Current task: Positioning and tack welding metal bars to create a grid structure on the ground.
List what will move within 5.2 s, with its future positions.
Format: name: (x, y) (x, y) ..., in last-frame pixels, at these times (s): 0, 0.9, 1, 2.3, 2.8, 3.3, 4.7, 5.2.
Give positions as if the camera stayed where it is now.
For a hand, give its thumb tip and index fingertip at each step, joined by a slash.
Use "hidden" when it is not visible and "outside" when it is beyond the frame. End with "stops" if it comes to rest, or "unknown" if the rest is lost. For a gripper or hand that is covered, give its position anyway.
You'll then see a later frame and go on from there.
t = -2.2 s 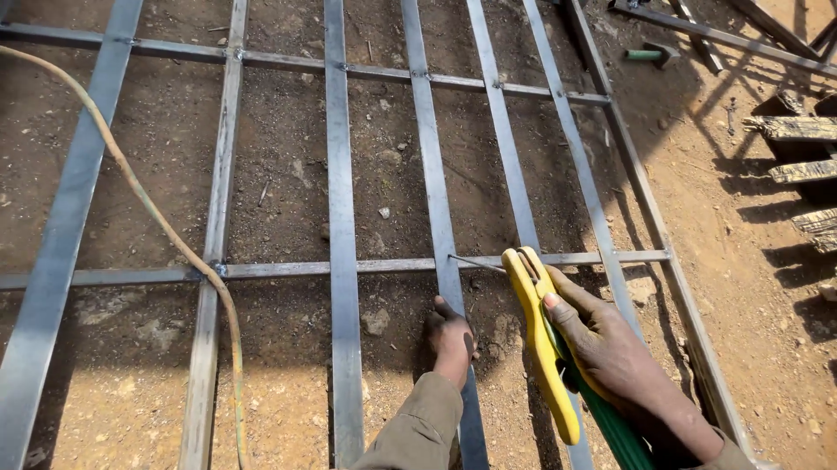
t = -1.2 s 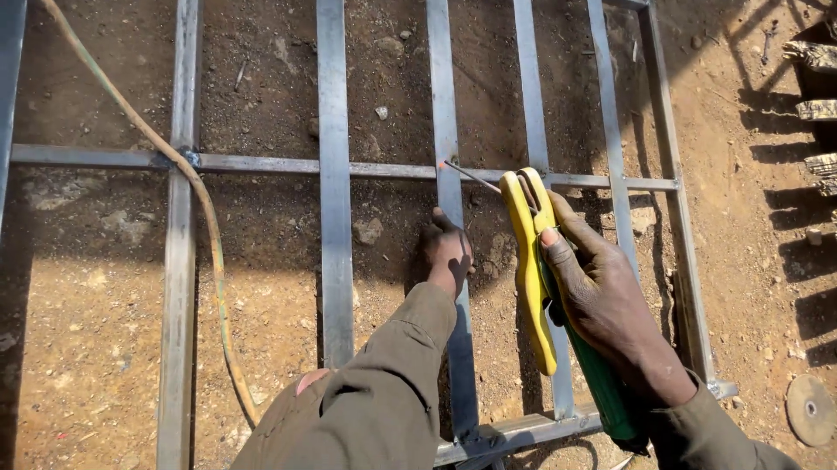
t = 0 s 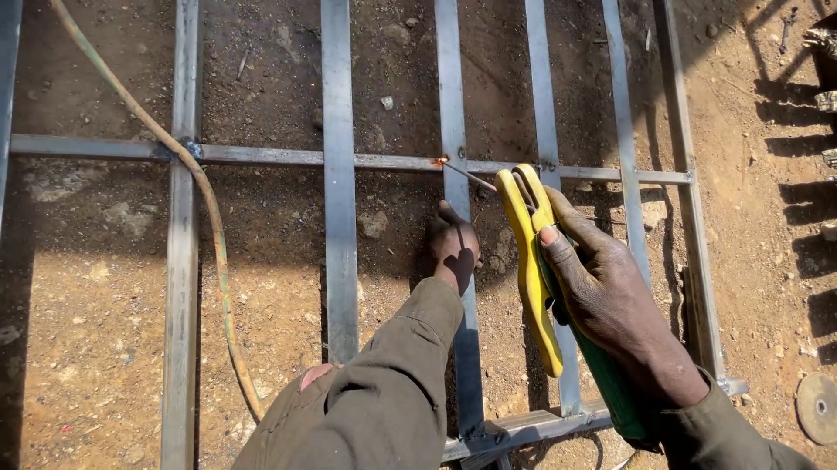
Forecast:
yellow and green electrode holder: (552, 287) (554, 288) (554, 288) hidden hidden outside stops
left hand: (442, 197)/(458, 223) (443, 199)/(469, 231) (442, 201)/(470, 229) (456, 209)/(473, 235) (451, 205)/(473, 233) (449, 226)/(433, 239) (311, 433)/(271, 434) (304, 428)/(269, 429)

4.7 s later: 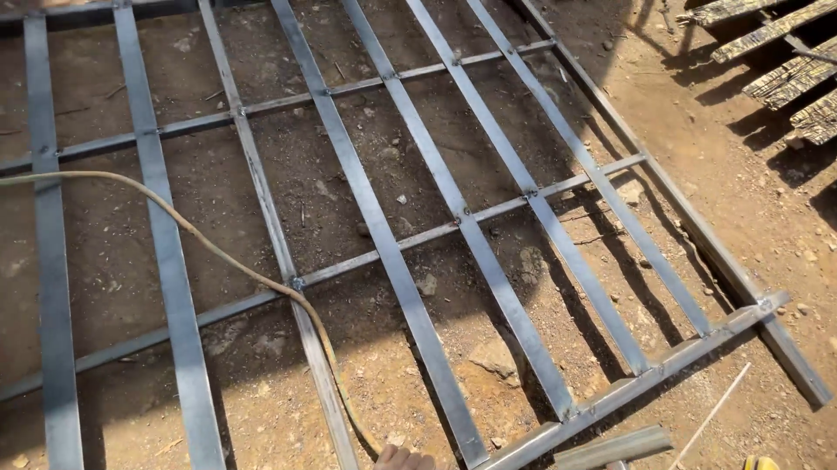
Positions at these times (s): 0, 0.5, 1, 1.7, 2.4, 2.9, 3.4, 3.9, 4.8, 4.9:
yellow and green electrode holder: (758, 463) (758, 463) (758, 463) (758, 463) (758, 463) (758, 463) (758, 463) (758, 463) outside outside
T-shaped metal spacer tool: hidden hidden outside outside outside (544, 461) (548, 458) outside outside outside
flat steel bar: (373, 215) (373, 215) (373, 215) (380, 247) (386, 253) (410, 316) (414, 319) (416, 332) (424, 339) (423, 338)
left hand: (449, 467)/outside (442, 466)/outside (439, 415)/(424, 426) (420, 350)/(440, 370) (421, 345)/(447, 361) (421, 351)/(455, 365) stops

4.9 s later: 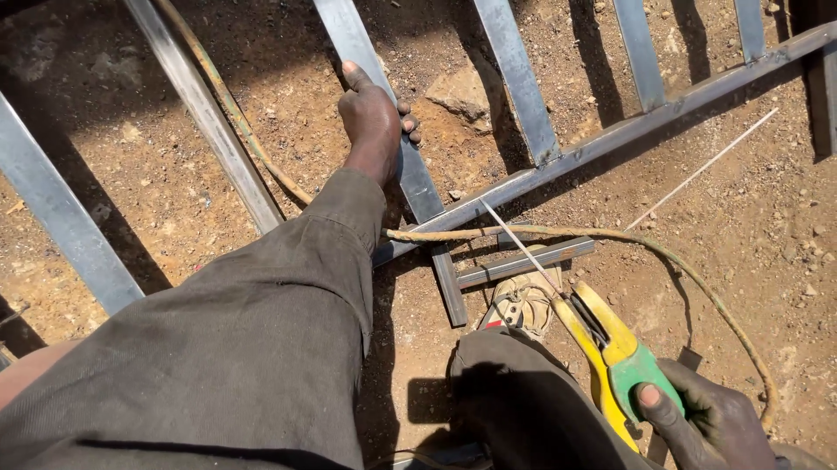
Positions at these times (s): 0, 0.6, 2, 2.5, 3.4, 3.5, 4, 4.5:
yellow and green electrode holder: (625, 366) (633, 374) (596, 357) (599, 356) (596, 353) stops
flat steel bar: (369, 81) (373, 78) (389, 106) (389, 110) (394, 119) (395, 119) (397, 124) (399, 129)
left hand: (343, 62)/(397, 93) (343, 61)/(391, 92) (345, 62)/(387, 89) (348, 65)/(377, 88) (347, 64)/(387, 92) (347, 65)/(384, 90) (347, 66)/(390, 91) (348, 69)/(382, 90)
right hand: (648, 392)/(635, 357) (655, 390)/(631, 360) (618, 366)/(600, 355) (621, 365)/(601, 356) (617, 362)/(604, 361) (616, 363)/(605, 367) stops

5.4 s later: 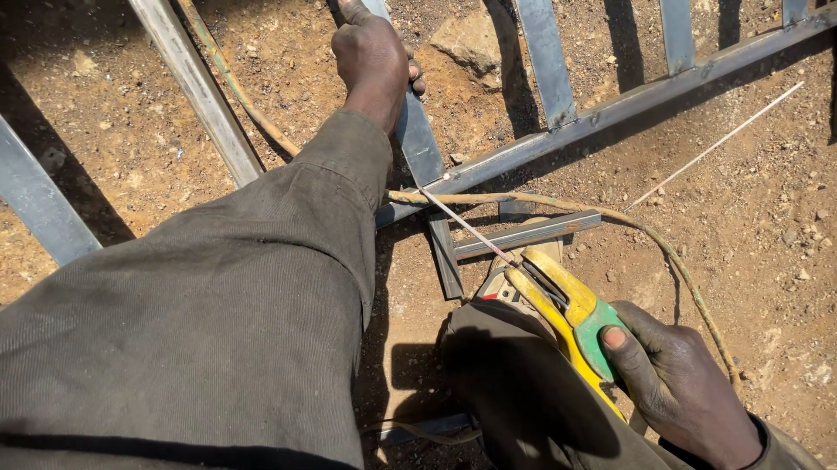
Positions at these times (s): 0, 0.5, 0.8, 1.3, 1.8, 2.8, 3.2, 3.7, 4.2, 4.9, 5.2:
yellow and green electrode holder: (588, 326) (594, 322) (590, 320) (670, 278) (629, 90) outside outside outside outside outside outside
flat steel bar: (402, 91) (402, 91) (406, 97) (394, 61) outside outside outside outside outside outside outside
left hand: outside/(392, 32) (340, 2)/(396, 36) outside/(390, 34) outside/(387, 27) outside outside outside outside outside outside outside
right hand: (609, 334)/(585, 321) (617, 328)/(606, 349) (612, 325)/(587, 328) (709, 268)/(642, 295) (610, 143)/(645, 23) outside outside outside outside outside outside

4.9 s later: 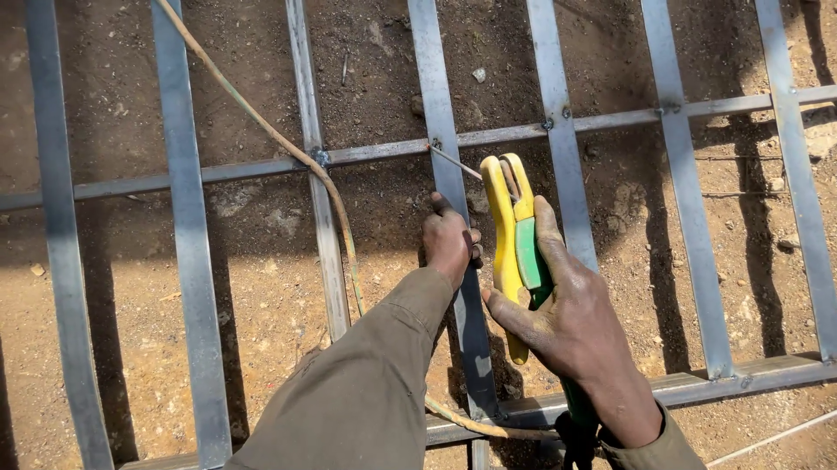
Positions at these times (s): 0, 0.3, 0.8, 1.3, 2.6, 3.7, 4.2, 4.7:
yellow and green electrode holder: (527, 268) (563, 283) (535, 270) (537, 267) (534, 265) outside outside outside
flat steel bar: (443, 146) (442, 142) (439, 143) (439, 144) (441, 144) (535, 158) stops
spare welding rod: (774, 437) (774, 437) (774, 437) (774, 437) (774, 437) (774, 437) (783, 428) outside
right hand: (493, 299)/(539, 198) (518, 275)/(564, 205) (497, 287)/(551, 199) (501, 286)/(554, 197) (497, 283)/(550, 195) outside (730, 443)/(726, 454) outside

